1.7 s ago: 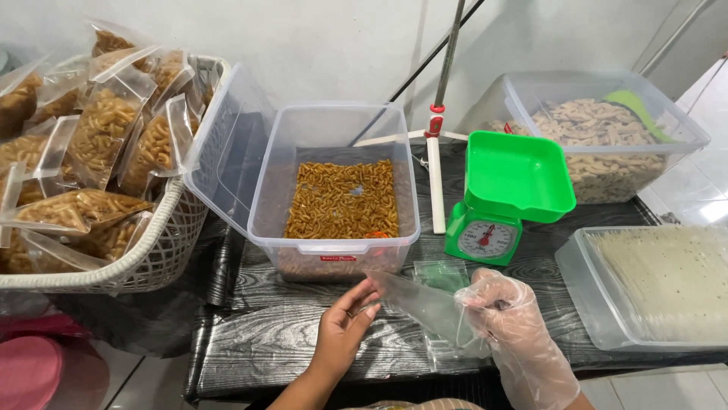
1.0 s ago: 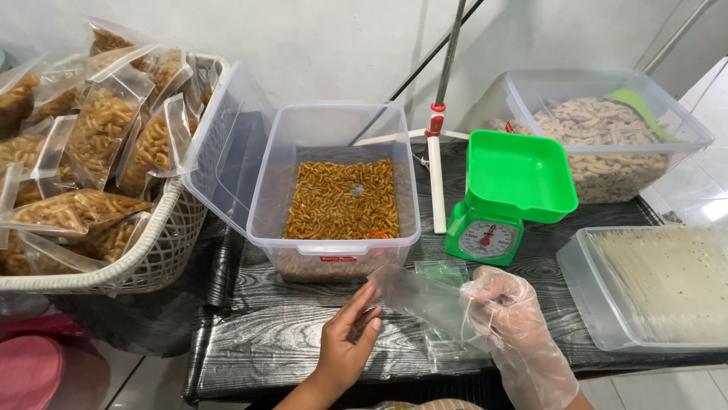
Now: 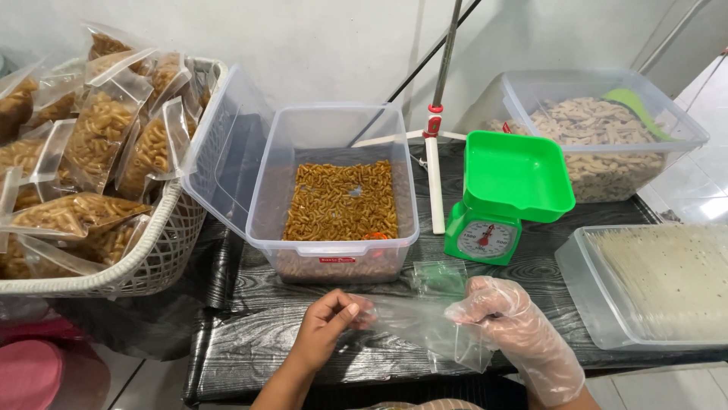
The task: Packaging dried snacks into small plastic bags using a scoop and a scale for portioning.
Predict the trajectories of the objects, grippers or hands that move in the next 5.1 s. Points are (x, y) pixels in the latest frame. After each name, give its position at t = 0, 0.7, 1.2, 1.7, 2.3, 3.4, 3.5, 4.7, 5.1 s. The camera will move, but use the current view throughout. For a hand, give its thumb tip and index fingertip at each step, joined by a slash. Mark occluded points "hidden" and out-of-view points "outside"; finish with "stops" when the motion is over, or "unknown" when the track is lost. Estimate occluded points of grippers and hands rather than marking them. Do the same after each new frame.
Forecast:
small clear plastic zip bag: (421, 326) (411, 333) (410, 325) (407, 322) (415, 320) (420, 319) (421, 318) (378, 289) (369, 297)
left hand: (355, 307)/(353, 317) (353, 290)/(359, 299) (345, 290)/(357, 299) (340, 291)/(351, 302) (366, 314)/(365, 299) (362, 316)/(352, 322) (362, 315)/(350, 320) (385, 307)/(364, 260) (383, 314)/(372, 271)
right hand: (456, 323)/(458, 327) (435, 334)/(439, 338) (440, 334)/(440, 330) (441, 324)/(440, 330) (444, 314)/(453, 319) (466, 311)/(474, 314) (475, 314)/(475, 315) (419, 289)/(427, 285) (388, 316)/(373, 293)

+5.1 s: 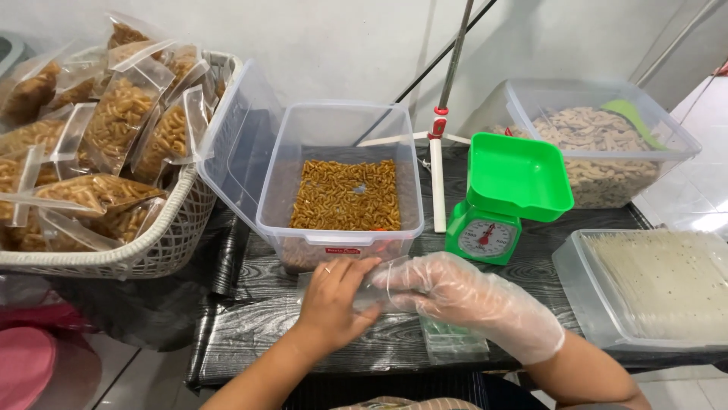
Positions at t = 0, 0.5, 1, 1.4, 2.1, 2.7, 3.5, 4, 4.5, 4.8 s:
small clear plastic zip bag: (373, 287) (276, 240) (179, 246) (212, 247) (300, 249) (310, 261) (316, 254) (317, 219) stops
orange plastic scoop: (380, 230) (380, 230) (378, 230) (377, 231) (353, 222) (346, 235) (340, 204) (345, 185) stops
clear plastic tub of golden-brown snacks: (344, 187) (344, 187) (344, 187) (344, 187) (344, 187) (345, 177) (346, 145) (347, 118) stops
left hand: (385, 304)/(376, 262) (311, 280)/(282, 206) (238, 269)/(203, 195) (251, 277)/(232, 213) (314, 278)/(301, 222) (322, 287)/(298, 243) (336, 275)/(303, 240) (333, 241)/(302, 209) stops
right hand: (392, 304)/(377, 283) (394, 148)/(395, 132) (365, 219)/(385, 214) (396, 214)/(404, 210) (361, 238)/(386, 243) (392, 246)/(392, 258) (367, 224)/(381, 230) (365, 200)/(377, 206) (375, 206)/(378, 209) (380, 204)/(381, 209)

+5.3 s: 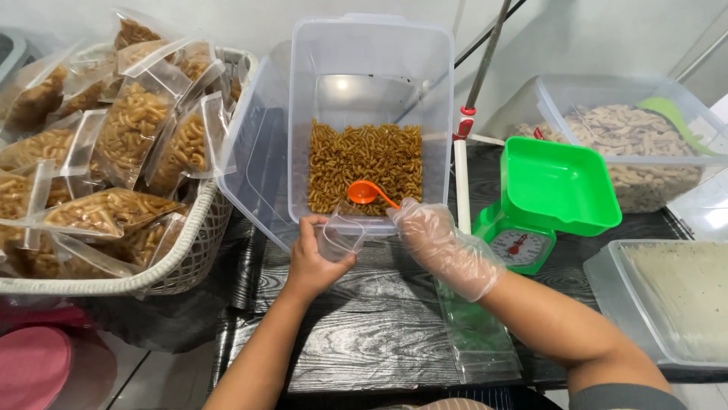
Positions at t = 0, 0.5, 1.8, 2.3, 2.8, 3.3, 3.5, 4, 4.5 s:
small clear plastic zip bag: (340, 235) (338, 249) (326, 252) (319, 204) (334, 163) (344, 151) (338, 143) (335, 157) (333, 165)
orange plastic scoop: (365, 192) (362, 171) (355, 192) (365, 140) (372, 93) (357, 88) (357, 67) (385, 156) (382, 183)
left hand: (358, 259)/(327, 222) (363, 275)/(330, 218) (355, 278)/(321, 223) (349, 235)/(325, 190) (373, 160)/(338, 128) (371, 144)/(340, 116) (367, 145)/(334, 116) (368, 150)/(330, 117) (363, 153)/(325, 120)
right hand: (398, 217)/(403, 223) (389, 173)/(384, 170) (358, 173)/(358, 176) (406, 110)/(402, 125) (418, 66)/(430, 74) (429, 115)/(434, 117) (414, 118)/(417, 113) (391, 181)/(392, 172) (395, 182)/(399, 191)

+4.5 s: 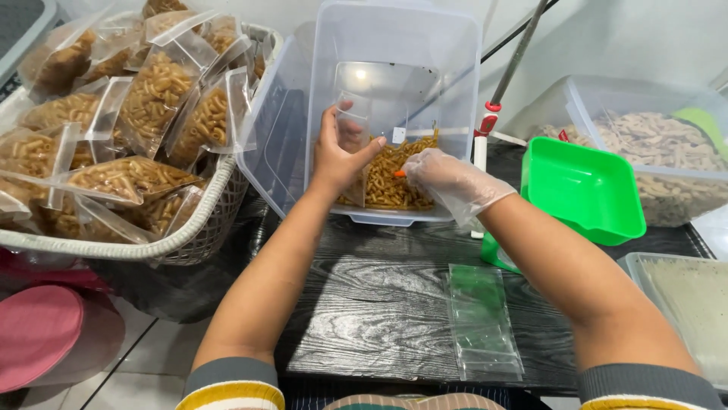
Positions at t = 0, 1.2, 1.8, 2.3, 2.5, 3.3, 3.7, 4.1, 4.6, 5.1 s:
orange plastic scoop: (398, 174) (406, 88) (404, 141) (402, 177) (389, 157) (390, 82) (379, 83) (403, 95) (409, 178) (394, 173)
right hand: (412, 174)/(415, 184) (443, 136)/(437, 107) (420, 194)/(421, 197) (408, 165)/(402, 171) (414, 147)/(410, 159) (437, 103)/(409, 97) (422, 136)/(404, 108) (424, 140)/(426, 125) (414, 190)/(416, 184) (419, 167)/(402, 169)

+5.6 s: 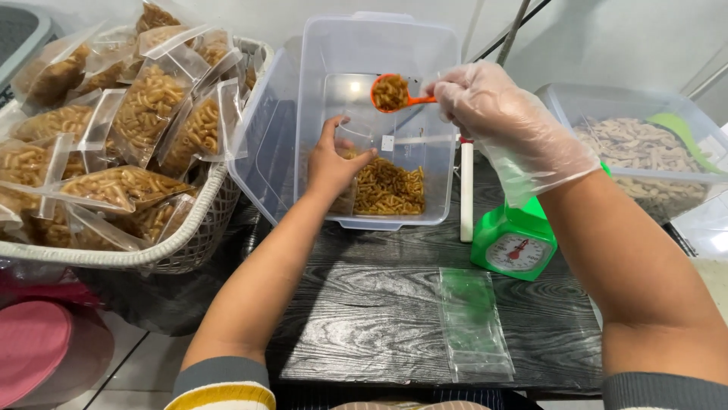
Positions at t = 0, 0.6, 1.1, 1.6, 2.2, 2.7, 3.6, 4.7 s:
small clear plastic zip bag: (349, 162) (346, 162) (345, 161) (347, 163) (347, 161) (342, 152) (371, 285) (382, 298)
orange plastic scoop: (392, 93) (391, 91) (372, 184) (384, 111) (362, 91) (390, 188) stops
left hand: (374, 151)/(348, 121) (375, 151)/(338, 119) (374, 151)/(339, 120) (375, 153)/(340, 120) (377, 152)/(340, 118) (374, 142)/(334, 105) (401, 311)/(358, 253) (390, 325)/(386, 280)
right hand: (444, 95)/(431, 115) (414, 136)/(413, 138) (398, 197)/(396, 196) (428, 115)/(410, 113) (409, 134)/(383, 105) (411, 183)/(409, 181) (387, 310)/(387, 268) (403, 290)/(406, 289)

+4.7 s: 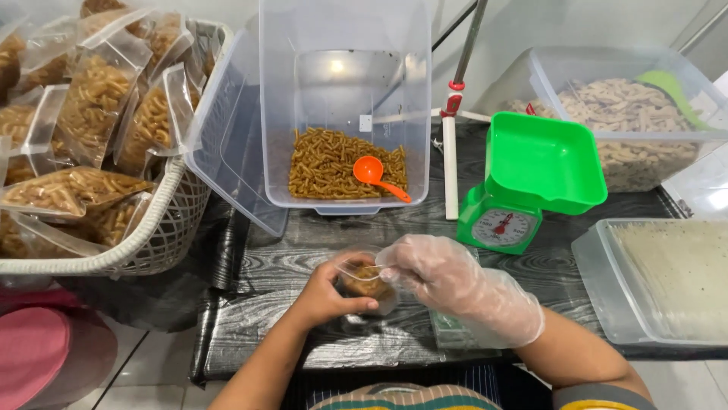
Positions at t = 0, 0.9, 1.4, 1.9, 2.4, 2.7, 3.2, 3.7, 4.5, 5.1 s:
small clear plastic zip bag: (366, 282) (608, 134) (550, 162) (549, 161) (547, 158) (561, 135) (432, 249) (380, 288) stops
left hand: (377, 309)/(371, 263) (378, 309)/(378, 282) (376, 305)/(378, 283) (374, 305)/(375, 282) (373, 299)/(374, 280) (374, 298)/(376, 278) (364, 289)/(365, 256) (361, 283)/(360, 276) (366, 277)/(366, 275) (369, 279)/(369, 277)
right hand: (383, 274)/(387, 272) (725, 101)/outside (628, 155)/(653, 151) (643, 174)/(648, 170) (618, 146)/(620, 156) (637, 91)/(633, 113) (462, 204)/(464, 208) (380, 271)/(376, 249) (368, 276)/(371, 266) (373, 277)/(376, 266)

